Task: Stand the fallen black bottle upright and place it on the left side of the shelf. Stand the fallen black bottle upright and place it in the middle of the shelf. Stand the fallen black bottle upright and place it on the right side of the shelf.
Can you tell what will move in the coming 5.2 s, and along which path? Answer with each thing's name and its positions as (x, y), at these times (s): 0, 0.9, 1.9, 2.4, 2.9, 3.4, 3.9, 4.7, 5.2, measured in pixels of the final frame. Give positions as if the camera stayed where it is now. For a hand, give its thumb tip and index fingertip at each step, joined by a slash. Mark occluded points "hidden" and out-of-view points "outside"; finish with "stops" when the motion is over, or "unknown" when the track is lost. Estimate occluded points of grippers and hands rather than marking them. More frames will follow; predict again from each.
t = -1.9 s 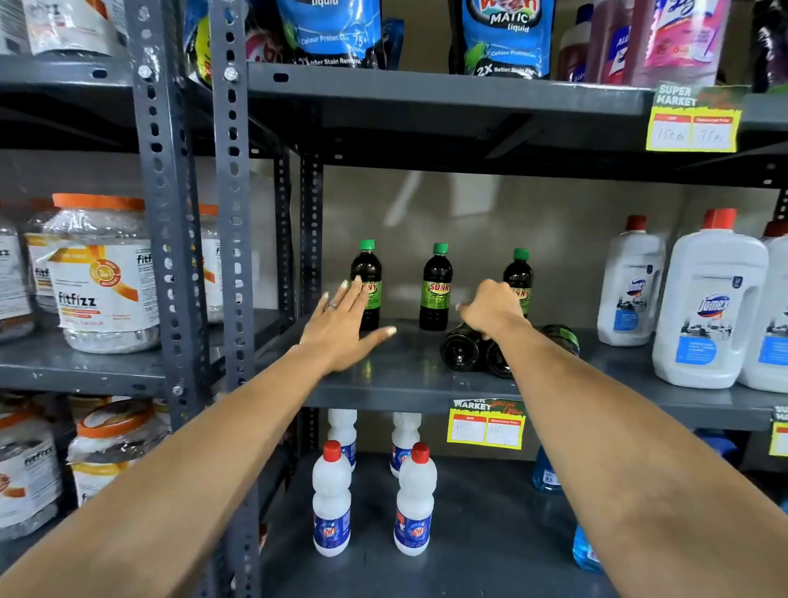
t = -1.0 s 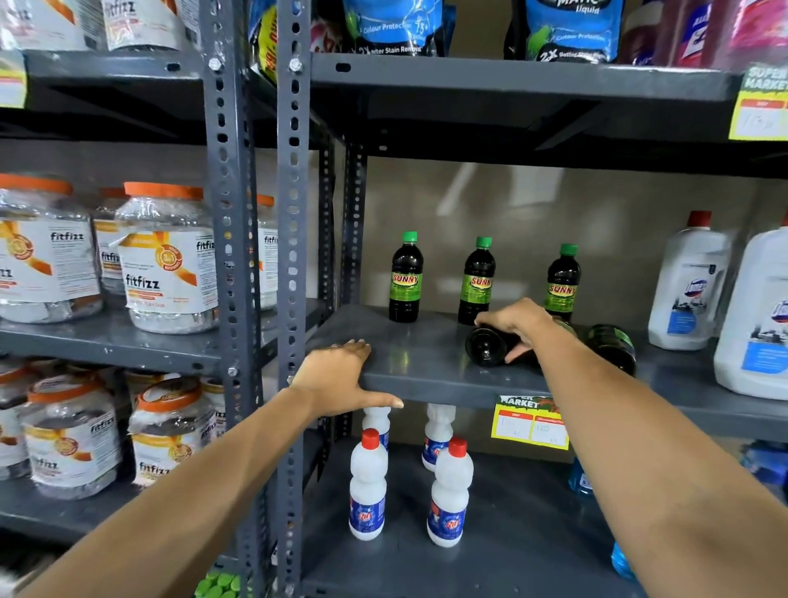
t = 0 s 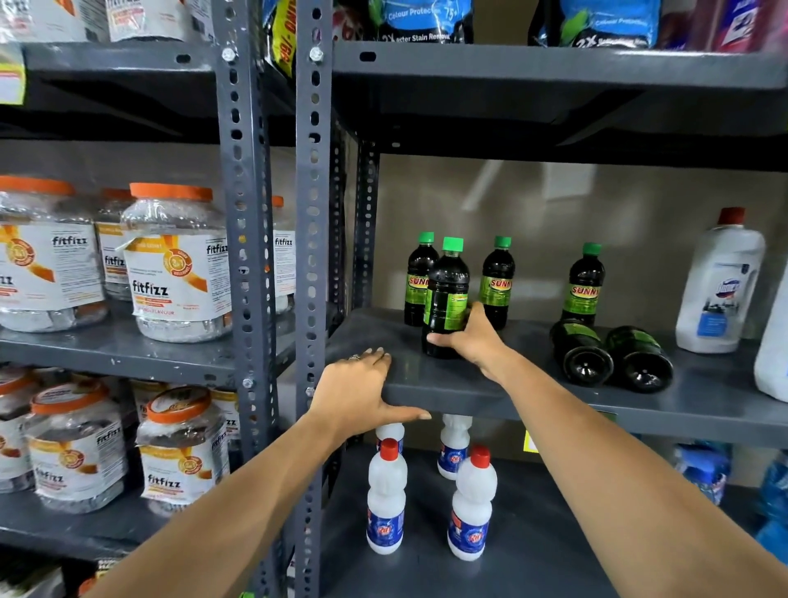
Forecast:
black bottle with green cap and label: (447, 301) (432, 300) (421, 298) stops
black bottle with green cap and label: (581, 353) (581, 353) (581, 353) (574, 353) (542, 305) (517, 304) (511, 303) stops
left hand: (427, 413)/(387, 349) (428, 412)/(387, 360) (463, 411)/(434, 361) (488, 420)/(459, 360) (487, 400)/(459, 353) (491, 398)/(445, 368) (492, 398)/(445, 368) (483, 379)/(446, 377) (594, 415)/(531, 392)
right hand: (428, 340)/(454, 311) (418, 338)/(436, 313) (526, 292)/(524, 288) (542, 333)/(563, 348) (521, 313)/(541, 310) (507, 335)/(522, 317) (502, 344)/(519, 311) (508, 333)/(526, 307) (615, 339)/(641, 356)

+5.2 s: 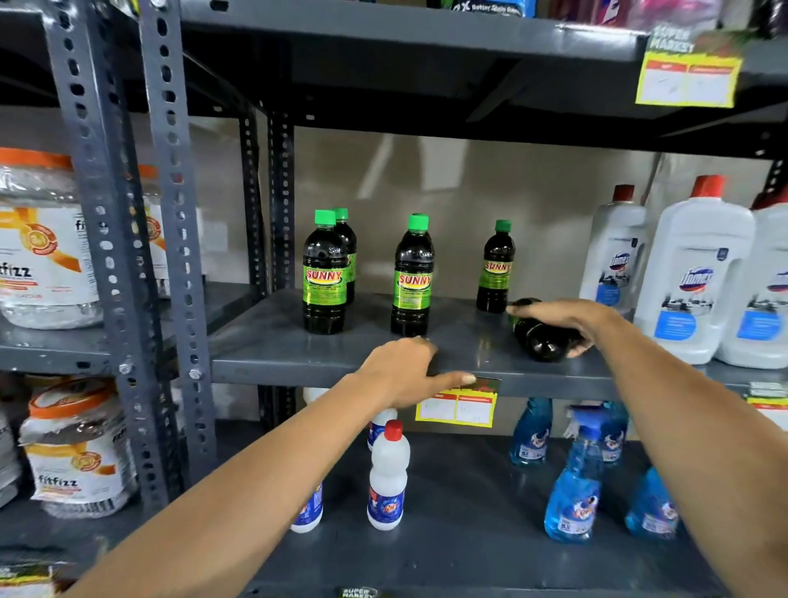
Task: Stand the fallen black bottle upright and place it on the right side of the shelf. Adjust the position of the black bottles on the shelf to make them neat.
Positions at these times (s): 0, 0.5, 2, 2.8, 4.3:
black bottle with green cap and label: (540, 330) (535, 285) (522, 284) (528, 286) (540, 292)
left hand: (474, 381)/(429, 364) (460, 369)/(433, 343) (458, 364)/(434, 339) (434, 320)/(398, 303) (447, 330)/(419, 312)
right hand: (507, 309)/(536, 325) (517, 298)/(544, 288) (510, 320)/(531, 293) (507, 319)/(539, 298) (521, 327)/(551, 305)

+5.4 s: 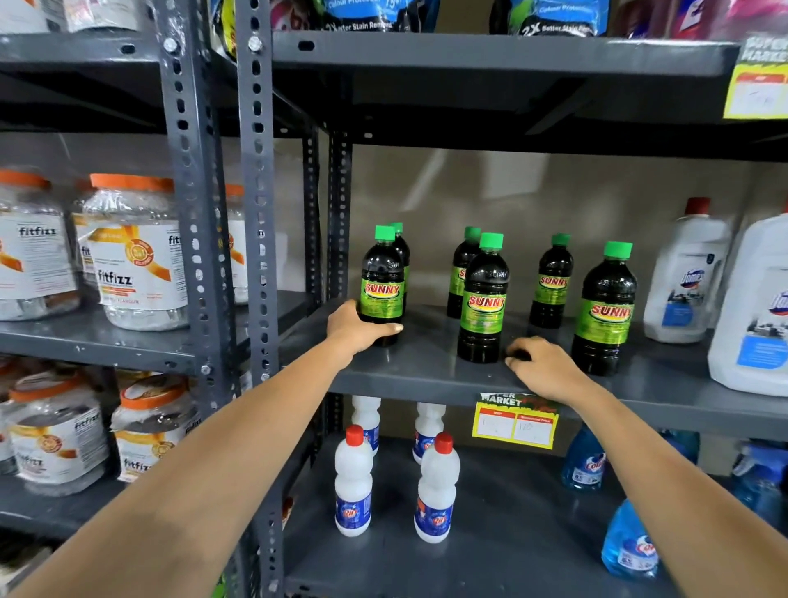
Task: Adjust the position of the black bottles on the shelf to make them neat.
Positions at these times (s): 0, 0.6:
left hand: (402, 327)/(371, 311) (400, 321)/(346, 300)
right hand: (509, 357)/(506, 351) (508, 345)/(520, 323)

